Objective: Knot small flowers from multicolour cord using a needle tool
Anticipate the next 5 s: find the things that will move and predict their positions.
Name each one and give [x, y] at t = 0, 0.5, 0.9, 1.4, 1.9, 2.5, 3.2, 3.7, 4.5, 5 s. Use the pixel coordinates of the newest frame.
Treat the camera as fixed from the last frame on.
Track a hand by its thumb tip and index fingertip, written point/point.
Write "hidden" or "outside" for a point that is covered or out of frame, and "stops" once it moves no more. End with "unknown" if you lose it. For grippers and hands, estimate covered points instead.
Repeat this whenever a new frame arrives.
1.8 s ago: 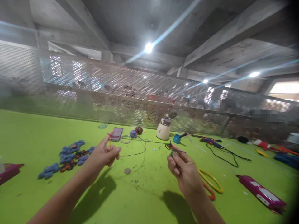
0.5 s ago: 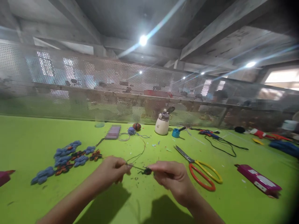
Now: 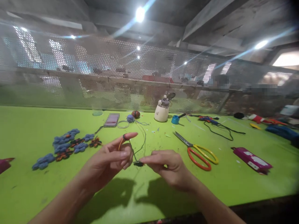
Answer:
green-handled crochet hook: [149, 163] [148, 156] [144, 156] [143, 157] [142, 160] [142, 159] [142, 159] [141, 162] [141, 158] [144, 157]
multicolour cord flower in progress: [139, 164] [138, 155] [137, 154] [137, 155] [136, 158] [138, 158] [138, 157] [138, 161] [136, 156] [136, 156]
left hand: [129, 151]/[136, 135] [139, 157]/[139, 137] [138, 156]/[135, 140] [137, 159]/[136, 150] [136, 157]/[137, 146] [140, 158]/[136, 142] [139, 158]/[134, 140] [140, 161]/[139, 147] [138, 156]/[135, 145] [137, 156]/[134, 145]
right hand: [150, 165]/[139, 164] [146, 158]/[137, 154] [142, 155]/[137, 151] [142, 156]/[136, 151] [141, 160]/[134, 157] [141, 159]/[135, 154] [140, 158]/[135, 154] [139, 160]/[140, 163] [140, 156]/[140, 157] [145, 158]/[142, 159]

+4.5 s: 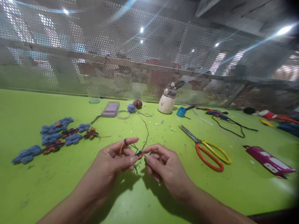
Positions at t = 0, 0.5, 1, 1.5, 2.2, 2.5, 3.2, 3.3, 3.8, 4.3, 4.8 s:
green-handled crochet hook: [145, 157] [149, 156] [151, 156] [152, 155] [153, 155] [153, 156] [149, 159] [149, 159] [149, 157] stops
left hand: [142, 155]/[138, 140] [141, 156]/[137, 140] [139, 156]/[135, 140] [139, 156]/[135, 141] [139, 156]/[136, 141] [139, 155]/[136, 143] [139, 152]/[129, 140] [140, 153]/[127, 131] [141, 152]/[119, 124] [141, 154]/[120, 124] [140, 155]/[123, 128]
right hand: [144, 156]/[143, 156] [150, 157]/[146, 158] [152, 156]/[148, 158] [154, 156]/[151, 160] [156, 156]/[152, 160] [156, 157]/[153, 162] [149, 155]/[150, 161] [148, 155]/[149, 161] [148, 154]/[149, 160] [148, 153]/[147, 159] [147, 154]/[139, 146]

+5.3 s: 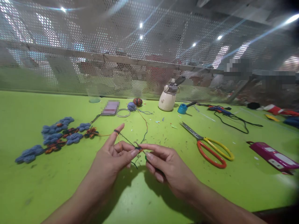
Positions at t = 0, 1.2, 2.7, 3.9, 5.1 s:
multicolour cord flower in progress: [138, 149] [138, 149] [138, 150] [140, 149] [137, 156]
left hand: [142, 150]/[123, 126] [142, 150]/[125, 127] [141, 153]/[124, 125] [139, 149]/[133, 133] [137, 151]/[134, 138]
right hand: [144, 154]/[137, 145] [144, 154]/[138, 145] [144, 154]/[137, 145] [146, 154]/[139, 144] [155, 162]/[138, 157]

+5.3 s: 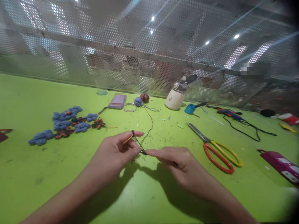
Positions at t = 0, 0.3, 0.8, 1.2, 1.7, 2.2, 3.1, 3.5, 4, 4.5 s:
green-handled crochet hook: [157, 156] [157, 156] [155, 156] [156, 155] [153, 152] [151, 150] [153, 148] [155, 151] [155, 147] [156, 148]
multicolour cord flower in progress: [143, 152] [144, 153] [143, 152] [141, 152] [142, 147] [147, 142] [143, 145] [145, 147] [148, 146] [148, 144]
left hand: [144, 148]/[142, 135] [145, 148]/[144, 137] [145, 147]/[144, 135] [143, 148]/[143, 135] [140, 146]/[143, 132] [146, 141]/[142, 127] [142, 140]/[142, 129] [145, 147]/[147, 142] [145, 149]/[136, 148] [146, 145]/[136, 124]
right hand: [163, 160]/[145, 153] [165, 162]/[145, 155] [168, 167]/[146, 154] [165, 165]/[145, 153] [160, 161]/[143, 148] [150, 148]/[145, 142] [164, 158]/[145, 145] [159, 156]/[145, 147] [156, 150]/[148, 141] [156, 151]/[146, 143]

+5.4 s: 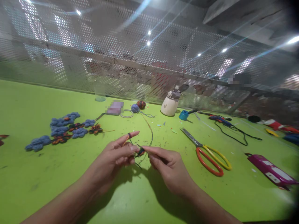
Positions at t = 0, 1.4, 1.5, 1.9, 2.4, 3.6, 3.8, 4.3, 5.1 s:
green-handled crochet hook: [149, 154] [151, 151] [152, 151] [155, 153] [155, 153] [149, 155] stops
left hand: [141, 145]/[138, 132] [146, 151]/[134, 128] [145, 150]/[133, 128] [143, 149]/[133, 128] [141, 149]/[135, 130] [145, 150]/[138, 133] [145, 150]/[138, 132] [146, 152]/[139, 134] [145, 150]/[139, 134]
right hand: [150, 155]/[140, 148] [151, 154]/[146, 150] [153, 155]/[147, 151] [157, 156]/[149, 152] [157, 156]/[149, 153] [149, 152]/[146, 156] [150, 152]/[147, 156] [150, 151]/[147, 155] [150, 152]/[144, 140]

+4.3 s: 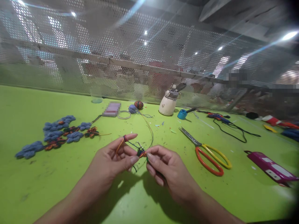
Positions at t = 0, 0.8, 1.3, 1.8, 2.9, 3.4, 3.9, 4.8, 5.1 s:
left hand: [142, 155]/[135, 136] [141, 153]/[136, 136] [141, 154]/[138, 141] [138, 154]/[138, 142] [136, 154]/[135, 141] [139, 154]/[136, 138] [140, 152]/[137, 136] [139, 152]/[136, 139] [138, 152]/[135, 139]
right hand: [147, 154]/[144, 159] [147, 155]/[140, 143] [148, 153]/[141, 147] [146, 152]/[143, 149] [144, 157]/[138, 152] [144, 156]/[139, 150] [147, 155]/[140, 150] stops

